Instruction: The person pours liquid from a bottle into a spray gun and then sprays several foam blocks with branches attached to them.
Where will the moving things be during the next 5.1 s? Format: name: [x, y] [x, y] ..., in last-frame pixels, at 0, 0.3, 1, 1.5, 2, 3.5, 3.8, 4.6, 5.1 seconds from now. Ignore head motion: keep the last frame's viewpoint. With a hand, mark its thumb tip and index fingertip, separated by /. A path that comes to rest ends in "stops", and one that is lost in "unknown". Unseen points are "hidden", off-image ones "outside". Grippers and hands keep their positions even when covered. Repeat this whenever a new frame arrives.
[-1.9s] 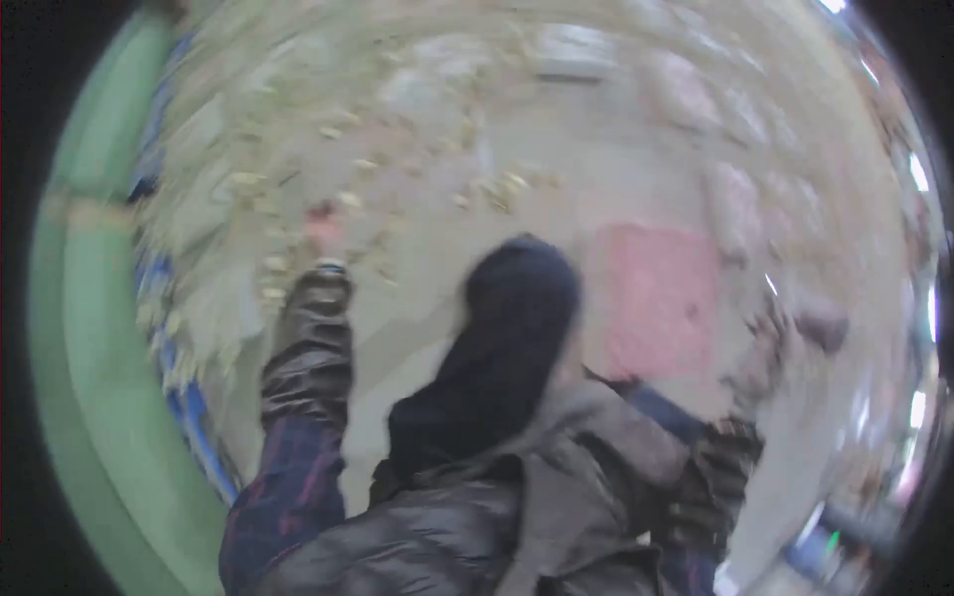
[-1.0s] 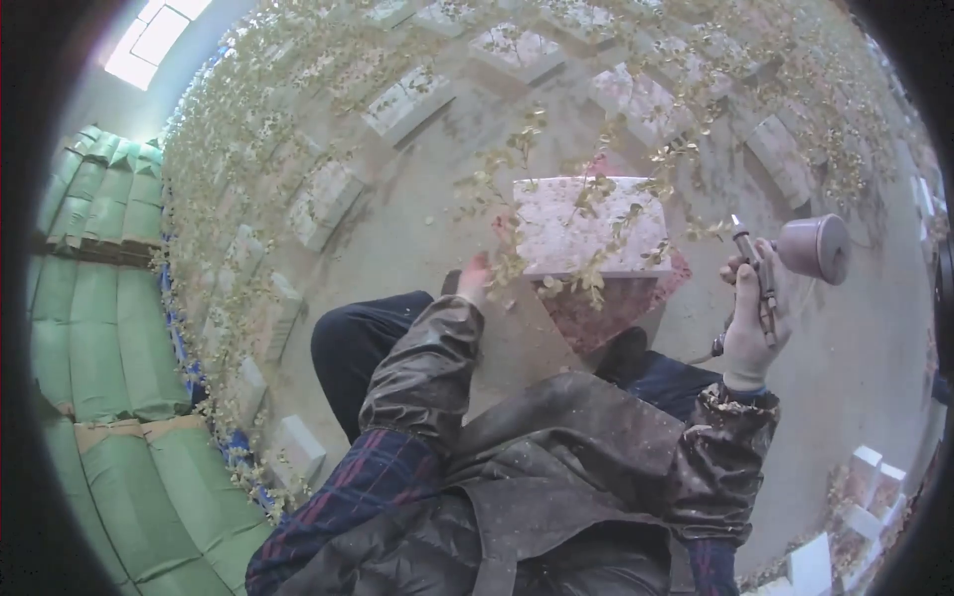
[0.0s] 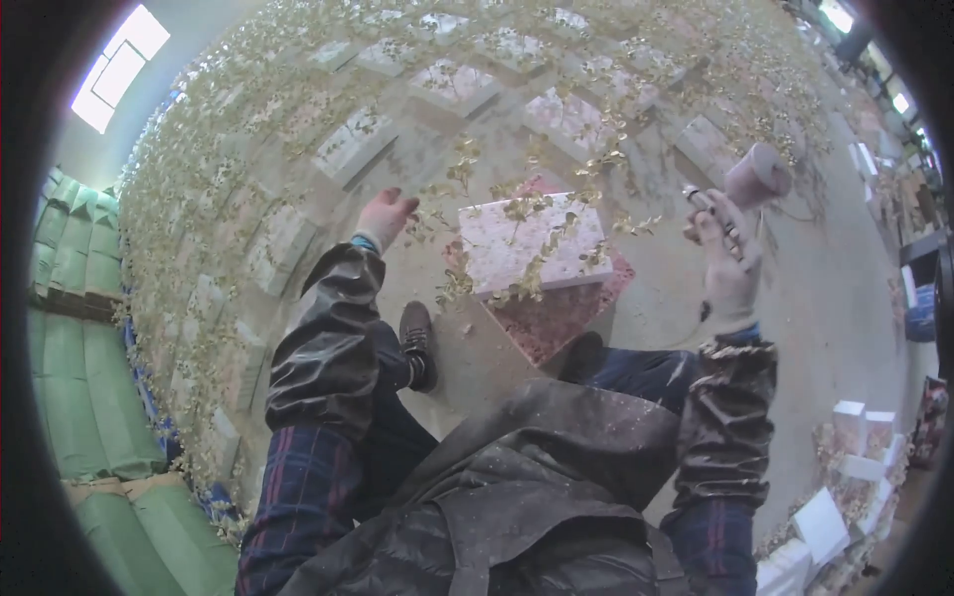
paint spray gun with cup: [733, 206] [769, 185] [558, 304] [834, 336] [723, 462] [777, 219] [764, 202] [736, 148] [671, 130]
left hand: [417, 198]/[398, 193] [367, 219]/[358, 213] [334, 245]/[339, 243] [360, 247]/[362, 244] [344, 271]/[354, 261] [603, 223]/[605, 211] [607, 231]/[599, 216] [607, 243]/[595, 222] [599, 249]/[594, 225]
right hand: [702, 217]/[708, 193] [739, 194]/[733, 183] [538, 376]/[530, 321] [800, 340]/[793, 322] [684, 496]/[684, 470] [755, 239]/[748, 224] [740, 218]/[731, 202] [708, 165]/[702, 160] [649, 167]/[639, 149]

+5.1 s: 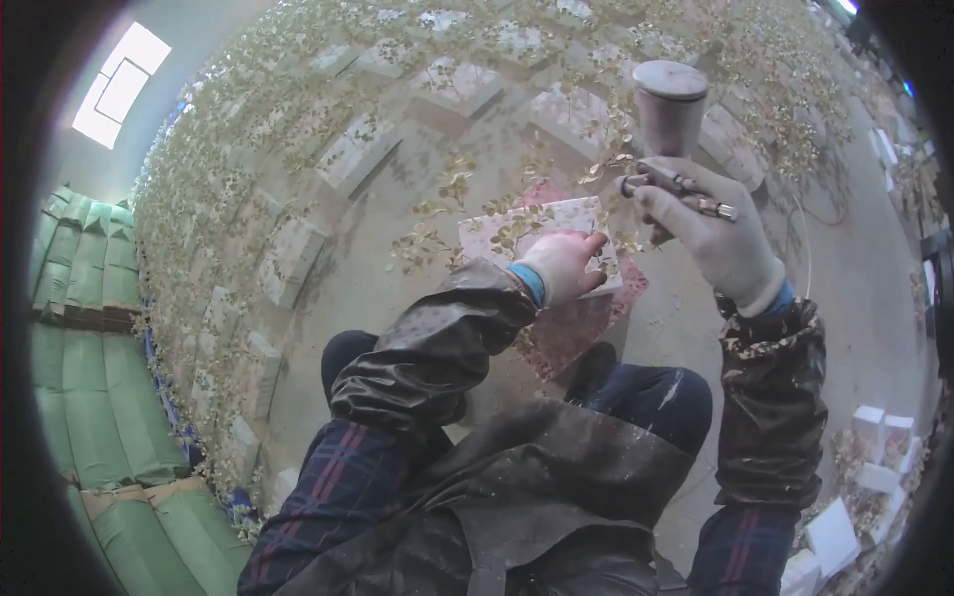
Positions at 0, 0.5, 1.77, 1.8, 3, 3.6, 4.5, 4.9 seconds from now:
paint spray gun with cup: [671, 150] [602, 137] [421, 198] [419, 197] [642, 238] [649, 261] [600, 237] [672, 249]
left hand: [600, 272]/[596, 244] [596, 276]/[594, 245] [381, 243]/[389, 242] [380, 244]/[388, 242] [447, 208]/[436, 217] [500, 231]/[480, 187] [469, 236]/[470, 228] [474, 239]/[469, 225]
right hand: [643, 198]/[633, 174] [579, 184]/[574, 170] [412, 253]/[416, 240] [412, 253]/[415, 236] [617, 290]/[610, 256] [615, 318]/[612, 279] [566, 294]/[568, 260] [631, 313]/[619, 271]

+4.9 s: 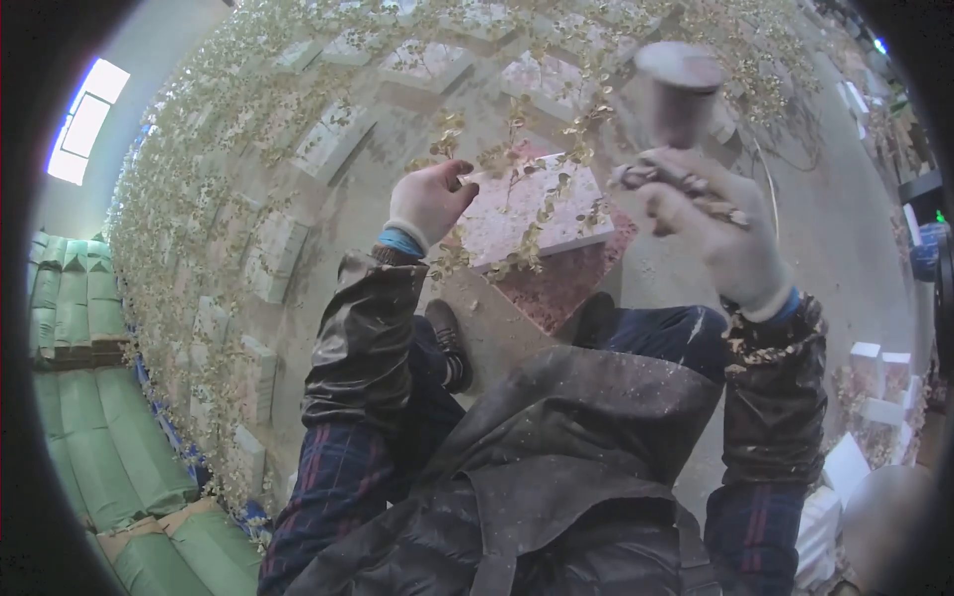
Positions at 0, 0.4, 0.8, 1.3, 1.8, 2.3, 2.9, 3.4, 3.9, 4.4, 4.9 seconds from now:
paint spray gun with cup: [677, 143] [745, 150] [725, 124] [686, 130] [664, 148] [787, 246] [777, 256] [691, 302] [691, 271] [611, 228] [547, 265]
left hand: [476, 182]/[468, 172] [584, 160]/[553, 128] [526, 157]/[527, 164] [527, 155]/[527, 160] [531, 151]/[528, 156] [606, 157]/[600, 150] [542, 247]/[492, 212] [520, 242]/[503, 234] [542, 324]/[554, 312] [541, 314]/[536, 288] [414, 282]/[408, 272]
right hand: [650, 202]/[633, 168] [717, 184]/[705, 159] [698, 158]/[704, 177] [663, 176]/[660, 168] [644, 202]/[639, 194] [758, 282]/[756, 257] [747, 286]/[746, 257] [671, 353]/[671, 320] [664, 327]/[655, 281] [593, 292]/[583, 240] [540, 323]/[532, 290]

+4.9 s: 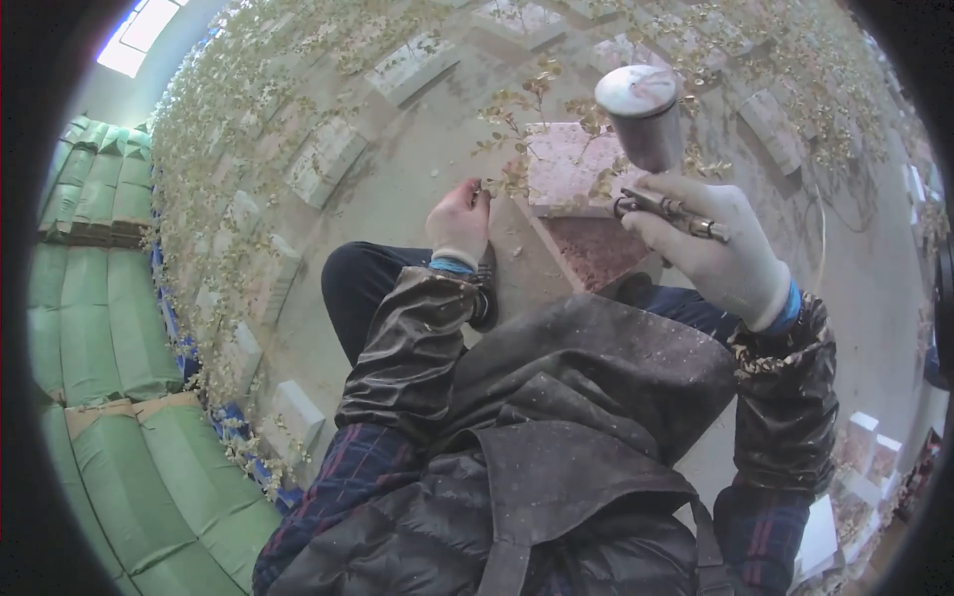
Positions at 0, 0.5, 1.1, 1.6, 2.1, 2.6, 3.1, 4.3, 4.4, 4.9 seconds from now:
paint spray gun with cup: [653, 165] [641, 143] [555, 122] [734, 96] [807, 185] [856, 222] [880, 250] [897, 224] [892, 222] [877, 139]
foam block with leafy branches: [589, 168] [589, 168] [589, 168] [589, 168] [597, 177] [588, 157] [586, 148] [451, 39] [461, 37] [485, 36]
left hand: [483, 191]/[477, 183] [490, 201]/[493, 193] [563, 241]/[573, 228] [487, 207]/[491, 209] [531, 198]/[529, 191] [507, 162]/[523, 197] [497, 161]/[518, 195] [458, 89]/[387, 61] [460, 91]/[395, 56] [464, 94]/[408, 52]
right hand: [635, 216]/[631, 187] [619, 193]/[613, 160] [544, 176]/[551, 170] [708, 139]/[703, 95] [785, 207]/[782, 181] [832, 239]/[829, 207] [841, 299]/[852, 239] [837, 323]/[846, 233] [836, 313]/[849, 225] [824, 220]/[821, 135]

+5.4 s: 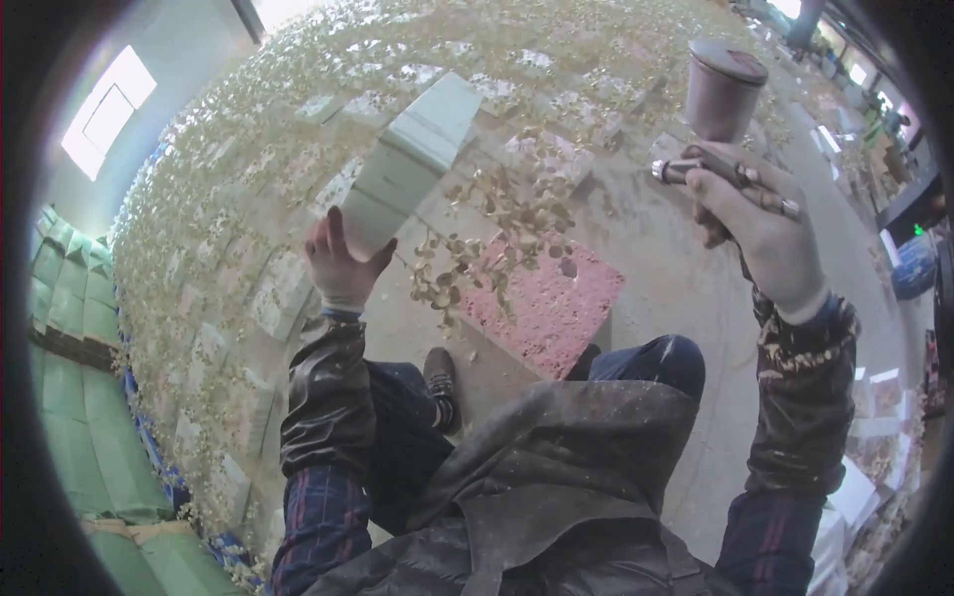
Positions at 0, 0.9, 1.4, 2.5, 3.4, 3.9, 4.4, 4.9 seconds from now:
paint spray gun with cup: [720, 142] [745, 157] [804, 414] [705, 356] [497, 286] [359, 268] [297, 337] [346, 266]
foam block with leafy branches: [408, 164] [448, 147] [585, 186] hidden hidden hidden hidden hidden
foam block with leafy branches: [289, 543] [289, 543] [289, 543] [289, 543] [289, 543] [294, 550] [291, 534] [310, 529]
left hand: [392, 237]/[332, 209] [398, 242]/[334, 207] [453, 178]/[458, 181] [344, 470]/[344, 466] [340, 553]/[348, 562] [325, 551]/[322, 560] [320, 527]/[322, 528] [346, 550]/[343, 552]
right hand: [696, 177]/[677, 157] [740, 202]/[716, 176] [756, 430]/[802, 410] [678, 354]/[663, 324] [491, 305]/[480, 289] [407, 388]/[407, 392] [299, 352]/[309, 338] [348, 287]/[351, 272]

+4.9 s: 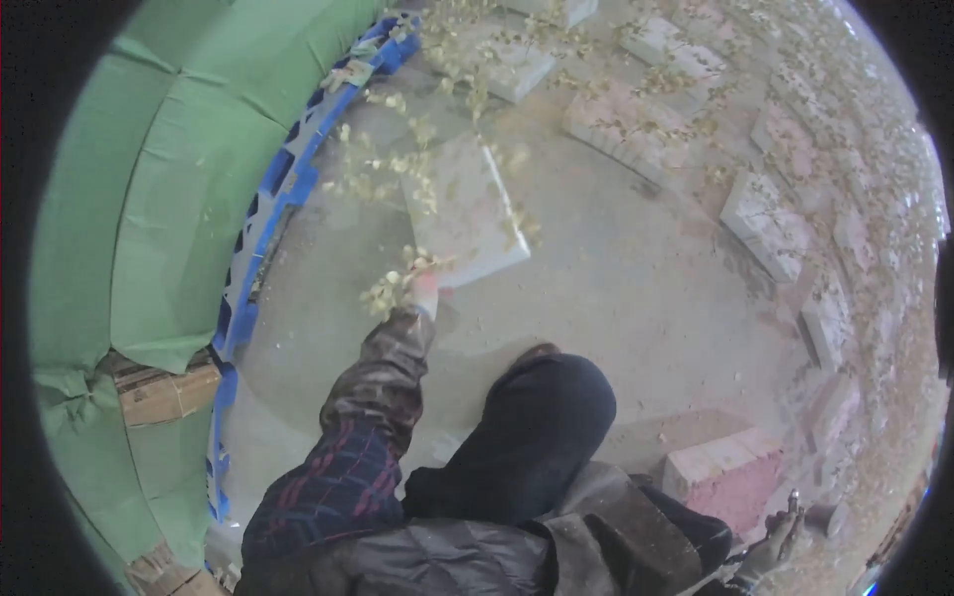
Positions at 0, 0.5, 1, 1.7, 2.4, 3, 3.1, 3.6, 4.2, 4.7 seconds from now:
paint spray gun with cup: [806, 523] outside outside outside outside outside outside outside outside outside
foam block with leafy branches: [462, 209] [696, 164] [730, 557] [717, 516] stops
left hand: [438, 268]/[432, 259] [534, 229]/[541, 174] [705, 521]/[724, 511] [733, 471]/[730, 444] [691, 523]/[692, 495] [686, 545]/[676, 507] [683, 542]/[674, 510] [667, 549]/[668, 522] [658, 555]/[661, 527] [643, 557]/[643, 534]
right hand: [794, 518]/[801, 506] outside outside outside outside outside outside outside outside outside

